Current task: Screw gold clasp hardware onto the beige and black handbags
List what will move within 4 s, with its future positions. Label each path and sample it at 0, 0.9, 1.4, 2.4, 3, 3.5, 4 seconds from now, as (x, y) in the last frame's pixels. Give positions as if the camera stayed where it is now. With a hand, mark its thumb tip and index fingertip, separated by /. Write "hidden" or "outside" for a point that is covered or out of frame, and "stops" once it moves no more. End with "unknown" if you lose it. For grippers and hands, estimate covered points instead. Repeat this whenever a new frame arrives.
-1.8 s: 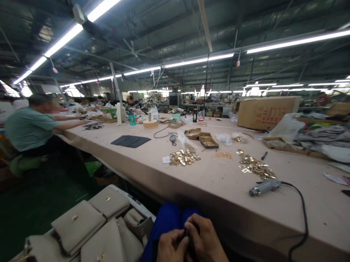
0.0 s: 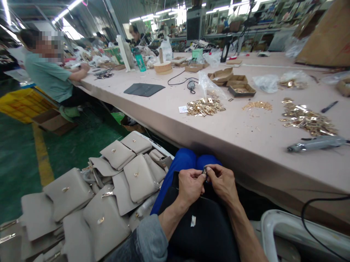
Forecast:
black handbag: (198, 224) (198, 224) (198, 225) (197, 225) (197, 217) (176, 188) (174, 187)
right hand: (207, 167)/(205, 168) (207, 167)/(205, 170) (207, 167)/(206, 168) (206, 167)/(207, 175) (213, 162)/(211, 173) (215, 121)/(217, 124) (200, 112)/(203, 113)

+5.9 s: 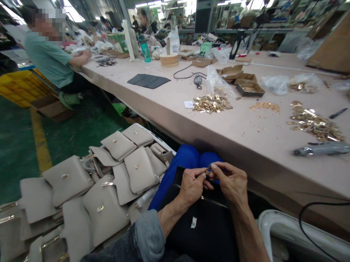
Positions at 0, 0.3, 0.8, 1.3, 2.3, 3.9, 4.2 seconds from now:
black handbag: (199, 224) (199, 224) (200, 224) (200, 226) (201, 226) (218, 196) (219, 196)
gray corded electric screwdriver: (323, 149) (323, 149) (323, 149) (323, 149) (323, 149) (334, 140) (331, 143)
right hand: (212, 164)/(211, 165) (211, 166)/(211, 166) (211, 165)/(211, 165) (212, 168)/(210, 167) (213, 171)/(210, 168) (320, 134)/(331, 137) (327, 130)/(335, 136)

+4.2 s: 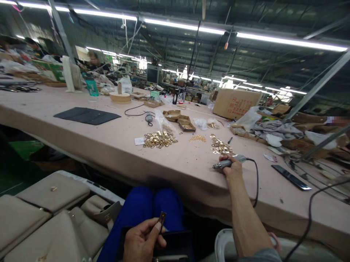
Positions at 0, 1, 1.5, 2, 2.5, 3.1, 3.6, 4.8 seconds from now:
black handbag: (172, 248) (172, 248) (172, 249) (171, 250) outside outside outside outside
gray corded electric screwdriver: (230, 162) (226, 159) (227, 159) (226, 160) (228, 168) (191, 201) (181, 204) (180, 203)
left hand: (163, 222)/(165, 224) (162, 221)/(164, 223) (163, 220)/(164, 224) (163, 220)/(164, 223) (162, 220)/(165, 225) (161, 221)/(163, 225) (162, 224)/(164, 228) (161, 227)/(164, 234)
right hand: (226, 154)/(230, 157) (227, 149)/(229, 158) (227, 150)/(229, 157) (225, 150)/(230, 158) (227, 157)/(231, 161) (186, 190)/(189, 192) (172, 195)/(177, 197) (166, 194)/(172, 200)

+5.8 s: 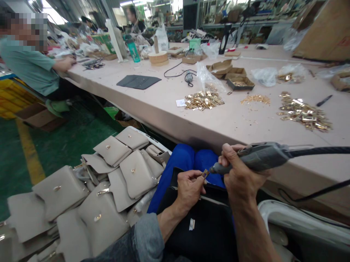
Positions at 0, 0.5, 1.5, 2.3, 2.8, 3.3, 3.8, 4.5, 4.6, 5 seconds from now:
black handbag: (199, 226) (200, 225) (199, 228) (199, 228) (197, 231) (196, 232) (198, 236) stops
gray corded electric screwdriver: (252, 159) (282, 170) (274, 170) (267, 171) (250, 166) (251, 166) (257, 169) (250, 170) (251, 174) (310, 206)
left hand: (205, 176)/(208, 180) (209, 174)/(209, 172) (207, 177)/(209, 175) (207, 177)/(209, 180) (205, 180)/(209, 186) (203, 182)/(207, 185) (206, 183)/(209, 177) (204, 180)/(207, 177) (203, 180)/(206, 178) (205, 178)/(207, 174)
right hand: (227, 144)/(231, 151) (254, 151)/(262, 159) (248, 152)/(255, 159) (233, 155)/(237, 160) (215, 156)/(218, 161) (218, 151)/(223, 159) (226, 151)/(229, 160) (221, 154)/(224, 161) (221, 156)/(224, 162) (244, 188)/(258, 183)

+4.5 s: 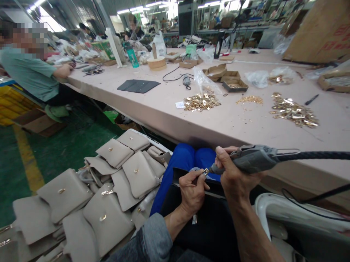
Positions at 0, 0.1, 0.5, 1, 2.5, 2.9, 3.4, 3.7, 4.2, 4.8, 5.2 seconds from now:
black handbag: (201, 226) (200, 226) (201, 224) (204, 226) (216, 175) (215, 173) (216, 175) (215, 175) (216, 176) (216, 176) (202, 209)
gray corded electric screwdriver: (245, 160) (246, 163) (289, 181) (303, 178) hidden (299, 120) (299, 120) (299, 120) (299, 119) (302, 118) (277, 143)
gold clasp plate: (206, 172) (207, 174) (207, 169) (206, 167) (203, 157) (202, 155) (203, 155) (203, 155) (203, 155) (203, 154) (200, 160)
left hand: (206, 175)/(208, 172) (205, 175)/(207, 173) (207, 173)/(208, 169) (207, 173)/(205, 165) (207, 158)/(204, 162) (207, 156)/(204, 160) (207, 156)/(206, 160) (207, 157)/(207, 161) (207, 157)/(207, 162) (206, 158)/(205, 160) (203, 160)/(205, 161)
right hand: (220, 148)/(222, 154) (219, 149)/(222, 156) (239, 173)/(251, 168) (276, 166)/(285, 166) unknown

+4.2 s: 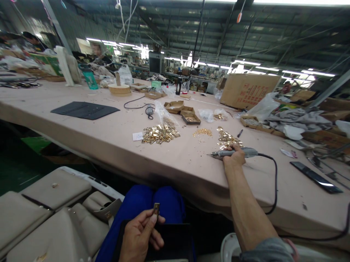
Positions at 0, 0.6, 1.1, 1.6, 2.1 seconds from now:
black handbag: (171, 242) (171, 241) outside outside outside
gray corded electric screwdriver: (236, 153) (237, 152) (223, 184) (193, 219) (202, 220)
gold clasp plate: (156, 209) (157, 206) (153, 217) (152, 220) (152, 222)
left hand: (160, 213)/(162, 216) (159, 213)/(161, 213) (155, 219)/(160, 216) (153, 226)/(156, 220) (153, 223)/(157, 222)
right hand: (235, 143)/(238, 149) (235, 141)/(237, 148) (224, 172)/(228, 177) (176, 204)/(184, 206) (187, 207)/(196, 207)

